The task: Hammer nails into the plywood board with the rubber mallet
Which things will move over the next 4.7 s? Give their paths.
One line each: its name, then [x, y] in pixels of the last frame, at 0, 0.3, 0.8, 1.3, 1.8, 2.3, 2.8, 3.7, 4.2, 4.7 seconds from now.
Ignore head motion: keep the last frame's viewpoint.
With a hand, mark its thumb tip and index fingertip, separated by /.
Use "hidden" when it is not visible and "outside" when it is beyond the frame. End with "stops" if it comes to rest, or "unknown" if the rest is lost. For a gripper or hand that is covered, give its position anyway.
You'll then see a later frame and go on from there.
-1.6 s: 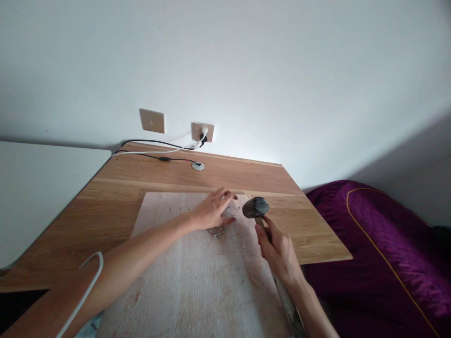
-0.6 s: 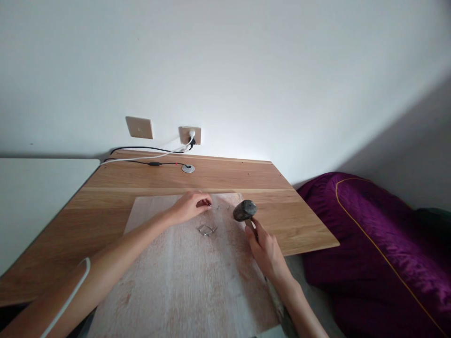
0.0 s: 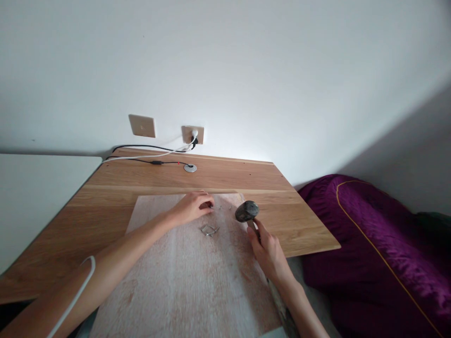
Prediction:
rubber mallet: [251, 223] [246, 220] [227, 213] [233, 210] [235, 220] [221, 211] [233, 217] [232, 215] [235, 220] [237, 226]
left hand: [213, 210]/[212, 209] [209, 207]/[214, 205] [209, 210]/[216, 198] [208, 208]/[217, 199] [209, 208]/[217, 199] [212, 216]/[218, 196] [210, 209]/[218, 198] [213, 214]/[219, 197] [214, 216]/[214, 198] [209, 228]/[220, 230]
right hand: [251, 227]/[248, 219] [246, 225]/[243, 216] [226, 219]/[223, 208] [230, 216]/[227, 206] [234, 225]/[231, 216] [222, 215]/[220, 207] [231, 223]/[229, 214] [230, 220]/[228, 212] [233, 227]/[231, 218] [237, 230]/[234, 221]

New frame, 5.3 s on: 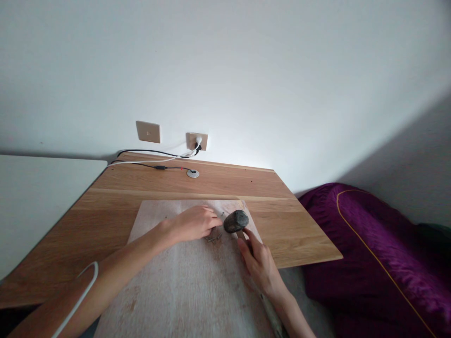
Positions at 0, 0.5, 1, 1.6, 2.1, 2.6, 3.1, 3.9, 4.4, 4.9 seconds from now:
rubber mallet: [240, 233] [240, 233] [240, 233] [240, 233] [237, 232] [222, 221] [229, 228] [226, 227] [223, 220] [224, 218]
small metal nail: [219, 223] [205, 206] [205, 209] [207, 210] [207, 209] [204, 214] stops
left hand: [210, 227]/[217, 233] [205, 208]/[206, 211] [204, 212]/[206, 214] [205, 215]/[206, 215] [204, 213]/[209, 212] [202, 216]/[212, 203] [202, 215]/[212, 207] [202, 213]/[211, 205] [204, 216]/[211, 200] [204, 216]/[212, 202]
right hand: [240, 237]/[235, 228] [240, 237]/[236, 230] [240, 237]/[237, 229] [239, 237]/[236, 229] [238, 237]/[234, 228] [222, 225]/[217, 215] [230, 232]/[226, 223] [227, 232]/[223, 222] [221, 225]/[218, 216] [223, 223]/[219, 212]

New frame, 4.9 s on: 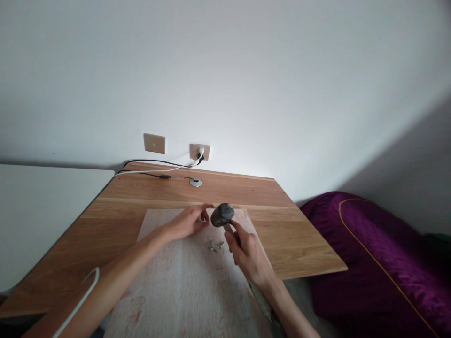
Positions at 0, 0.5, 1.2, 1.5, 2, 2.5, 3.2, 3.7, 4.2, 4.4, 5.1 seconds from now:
rubber mallet: [227, 226] [228, 235] [223, 227] [239, 239] [239, 239] [239, 240] [239, 240] [239, 240] [230, 231] [219, 225] [218, 220]
small metal nail: hidden hidden hidden hidden [220, 241] [197, 216] [197, 221] stops
left hand: [208, 224]/[215, 210] [205, 223]/[213, 210] [209, 235]/[215, 204] [212, 225]/[218, 212] [205, 241]/[220, 243] [195, 216]/[199, 215] [195, 222]/[200, 223] [197, 221]/[202, 221] [194, 222]/[199, 224] [193, 222]/[203, 214] [194, 223]/[204, 211]
right hand: [227, 231]/[222, 221] [227, 240]/[223, 233] [223, 232]/[219, 223] [241, 244]/[235, 236] [241, 244]/[235, 236] [241, 245]/[236, 235] [241, 245]/[236, 235] [241, 244]/[236, 236] [231, 237]/[225, 228] [219, 230]/[214, 221] [218, 226]/[214, 218]

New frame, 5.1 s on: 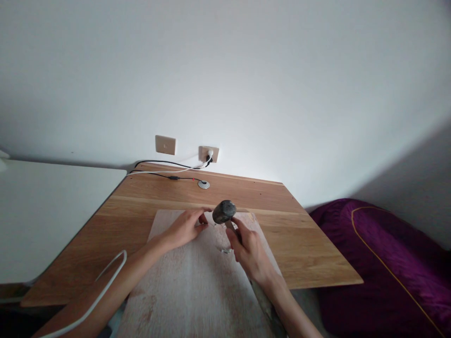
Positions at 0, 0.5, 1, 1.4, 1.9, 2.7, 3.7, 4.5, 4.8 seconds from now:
rubber mallet: [228, 223] [222, 227] [219, 226] [226, 229] [235, 234] [256, 248] stops
small metal nail: hidden hidden hidden hidden hidden [217, 230] [199, 219] [202, 221] [198, 222]
left hand: [203, 225]/[213, 213] [206, 228]/[214, 211] [207, 231]/[214, 211] [203, 225]/[214, 216] [210, 235]/[214, 207] [209, 235]/[218, 234] [192, 224]/[203, 224] [195, 224]/[208, 222] [196, 225]/[205, 218]
right hand: [228, 229]/[224, 221] [222, 233]/[217, 224] [219, 233]/[215, 223] [227, 235]/[223, 224] [235, 239]/[230, 229] [258, 253]/[251, 245] stops

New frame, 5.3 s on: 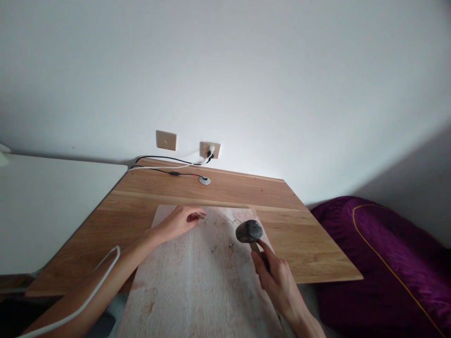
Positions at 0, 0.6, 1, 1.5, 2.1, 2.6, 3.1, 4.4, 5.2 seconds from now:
rubber mallet: [253, 243] [214, 221] [220, 219] [218, 221] [220, 219] [211, 221] [209, 221] [253, 248] [251, 246]
small metal nail: [213, 250] hidden hidden hidden hidden hidden hidden [222, 250] [189, 217]
left hand: [199, 221]/[206, 218] [197, 221]/[205, 215] [195, 221]/[205, 209] [195, 221]/[205, 208] [198, 220]/[206, 206] [200, 224]/[205, 204] [201, 227]/[206, 204] [212, 251]/[221, 259] [188, 219]/[191, 220]
right hand: [253, 250]/[249, 240] [213, 227]/[210, 216] [220, 224]/[216, 215] [217, 227]/[213, 217] [220, 225]/[216, 217] [212, 227]/[209, 218] [210, 227]/[207, 218] [255, 254]/[249, 242] [252, 251]/[246, 242]

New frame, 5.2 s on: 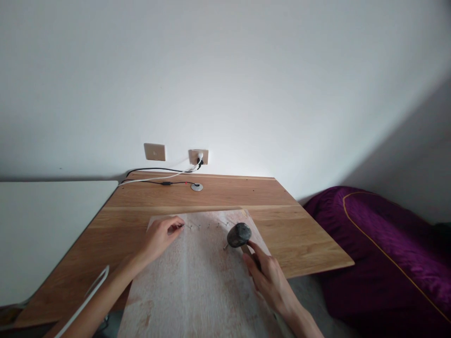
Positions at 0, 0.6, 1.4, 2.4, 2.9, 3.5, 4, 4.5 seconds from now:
rubber mallet: [244, 247] [197, 225] [195, 228] [191, 228] [251, 242] [255, 249] [256, 249] [224, 238]
small metal nail: [225, 247] hidden hidden hidden [231, 245] [181, 225] [172, 227] [175, 230]
left hand: [181, 228]/[184, 228] [181, 231]/[187, 212] [183, 229]/[185, 210] [185, 233]/[183, 205] [223, 255]/[229, 259] [180, 227]/[185, 227] [172, 229]/[172, 232] [174, 230]/[171, 235]
right hand: [245, 252]/[240, 244] [198, 232]/[195, 222] [196, 234]/[193, 226] [192, 236]/[189, 226] [252, 247]/[246, 238] [255, 255]/[250, 246] [256, 255]/[252, 246] [224, 244]/[219, 234]

